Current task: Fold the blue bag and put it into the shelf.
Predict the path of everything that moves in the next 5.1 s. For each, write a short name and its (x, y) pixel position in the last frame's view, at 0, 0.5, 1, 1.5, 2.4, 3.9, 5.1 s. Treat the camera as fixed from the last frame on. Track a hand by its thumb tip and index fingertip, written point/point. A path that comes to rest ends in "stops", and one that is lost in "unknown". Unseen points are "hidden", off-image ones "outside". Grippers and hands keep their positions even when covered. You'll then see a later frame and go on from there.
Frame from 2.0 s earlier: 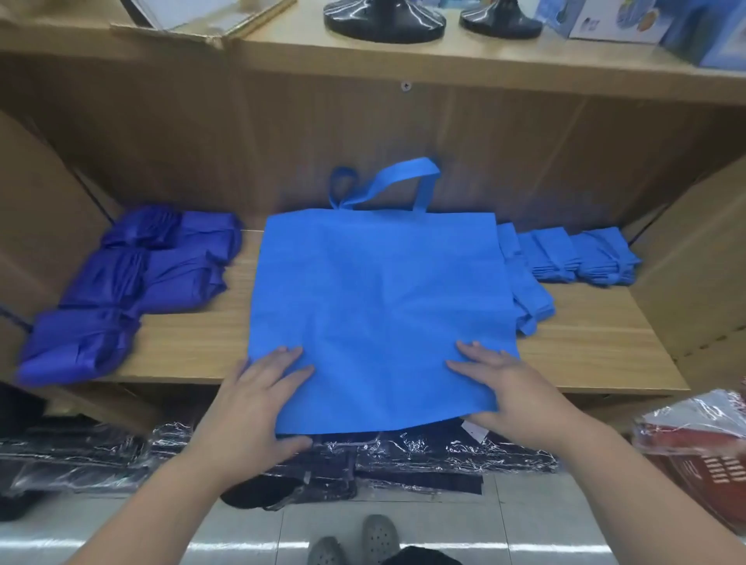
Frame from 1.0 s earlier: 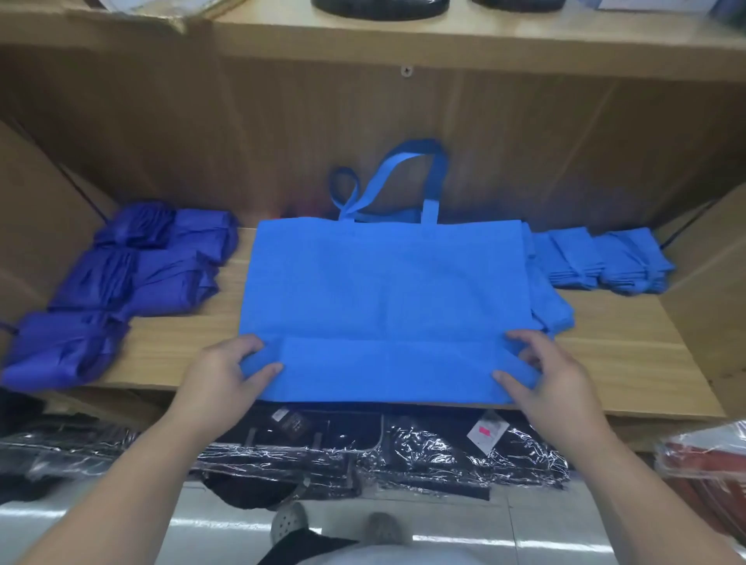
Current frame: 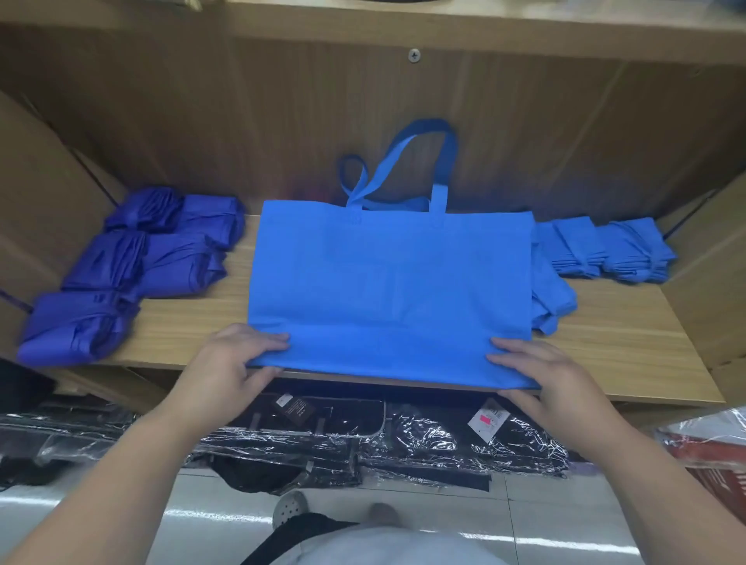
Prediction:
blue tote bag: (392, 294) (379, 320) (379, 316) (375, 327) (379, 335) (372, 342) (403, 343)
left hand: (278, 371)/(285, 346) (256, 340)/(245, 328) (266, 324)/(245, 305) (273, 338)/(269, 337) (250, 329)/(244, 313) (250, 329)/(251, 322) (469, 368)/(446, 360)
right hand: (502, 395)/(488, 358) (504, 370)/(512, 357) (487, 347)/(510, 324) (493, 356)/(482, 349) (503, 348)/(518, 331) (369, 404)/(356, 346) (494, 380)/(496, 328)

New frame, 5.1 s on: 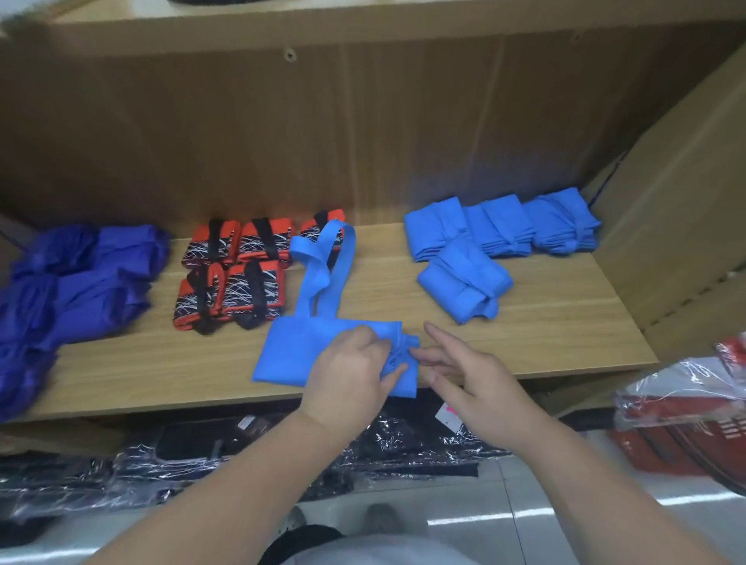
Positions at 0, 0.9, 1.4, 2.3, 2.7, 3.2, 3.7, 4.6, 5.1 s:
blue tote bag: (332, 352) (337, 350) (333, 361) (369, 377) (372, 361) (360, 362) (355, 358) (335, 349) (316, 335)
left hand: (399, 367)/(380, 362) (382, 403)/(384, 361) (372, 410)/(372, 383) (360, 391)/(369, 379) (352, 341)/(351, 328) (340, 325)/(338, 316) (358, 348)/(328, 326) (337, 315)/(329, 316) (309, 295)/(301, 301)
right hand: (428, 375)/(426, 322) (400, 404)/(399, 370) (386, 435)/(392, 363) (376, 399)/(394, 372) (371, 343)/(378, 326) (361, 332)/(368, 325) (352, 329)/(359, 319) (348, 362)/(354, 310) (383, 371)/(392, 357)

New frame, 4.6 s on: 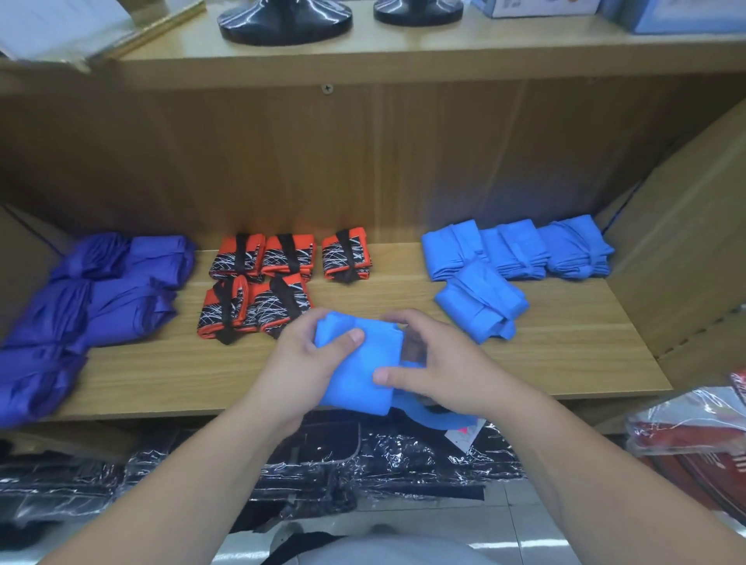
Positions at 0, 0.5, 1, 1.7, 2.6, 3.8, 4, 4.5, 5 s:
blue tote bag: (359, 363) (341, 349) (326, 317) (351, 343) (333, 296) (334, 310) (334, 321) (335, 330) (380, 361)
left hand: (363, 330)/(354, 332) (335, 311)/(327, 316) (326, 281)/(313, 285) (352, 312)/(339, 309) (320, 264)/(318, 266) (336, 274)/(323, 274) (336, 289)/(320, 287) (342, 297)/(330, 295) (394, 331)/(384, 318)
right hand: (372, 377)/(377, 326) (404, 387)/(413, 373) (398, 420)/(435, 416) (520, 231)/(440, 254) (372, 440)/(438, 412) (457, 273)/(468, 284) (477, 260)/(489, 271) (424, 397)/(388, 370) (420, 331)/(433, 326)

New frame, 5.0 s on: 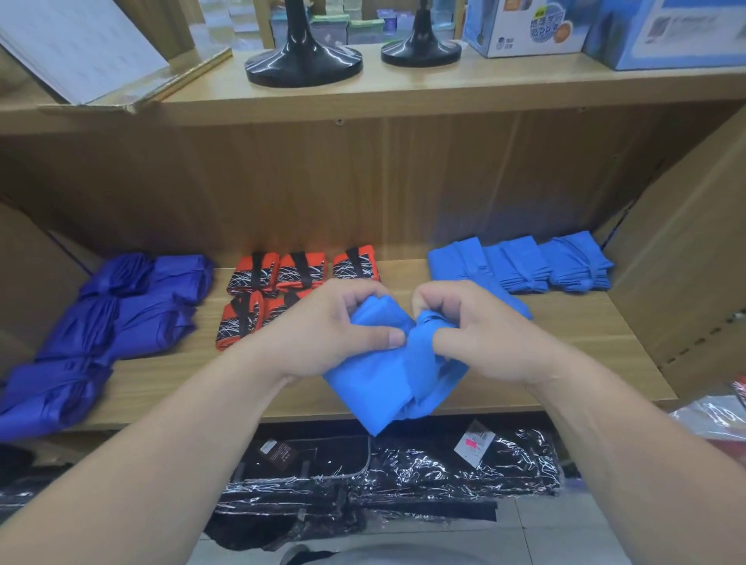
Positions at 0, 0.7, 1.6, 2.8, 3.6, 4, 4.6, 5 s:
blue tote bag: (390, 367) (368, 377) (371, 371) (370, 385) (369, 393) (377, 364) (390, 342) (388, 340)
left hand: (403, 339)/(394, 328) (384, 348)/(383, 334) (350, 344)/(367, 334) unknown
right hand: (428, 338)/(439, 333) (372, 320)/(390, 297) (402, 337)/(417, 350) (389, 324)/(399, 351) (388, 329)/(377, 317) (394, 306)/(384, 311) (399, 287)/(392, 292) (398, 287)/(391, 290)

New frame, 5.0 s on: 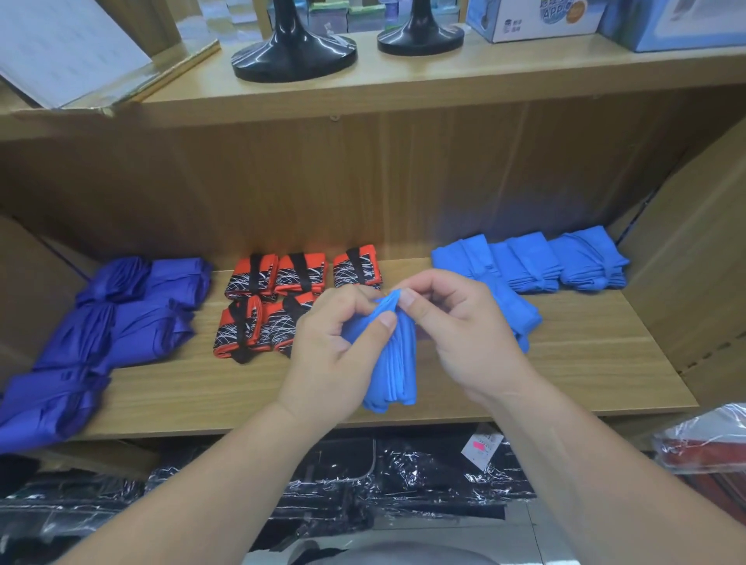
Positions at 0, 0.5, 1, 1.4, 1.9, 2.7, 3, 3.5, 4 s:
blue tote bag: (387, 353) (379, 363) (396, 350) (403, 371) (381, 366) (546, 331) (578, 313) (551, 314) (546, 318)
folded blue bag bundle: (513, 312) (513, 312) (513, 312) (513, 312) (513, 312) (513, 312) (505, 307) (492, 317) (503, 316)
left hand: (387, 312)/(384, 323) (363, 308)/(357, 323) (382, 307)/(404, 292) (373, 321)/(391, 321) (367, 326)/(375, 314) (499, 301)/(495, 278) (529, 326)/(510, 308) (509, 334)/(493, 307) (521, 324)/(502, 295)
right hand: (398, 295)/(389, 299) (386, 301)/(398, 306) (397, 321)/(401, 296) (429, 329)/(421, 324) (383, 334)/(390, 317) (567, 309)/(582, 288) (596, 295)/(612, 280) (553, 304)/(565, 272) (552, 298)/(558, 281)

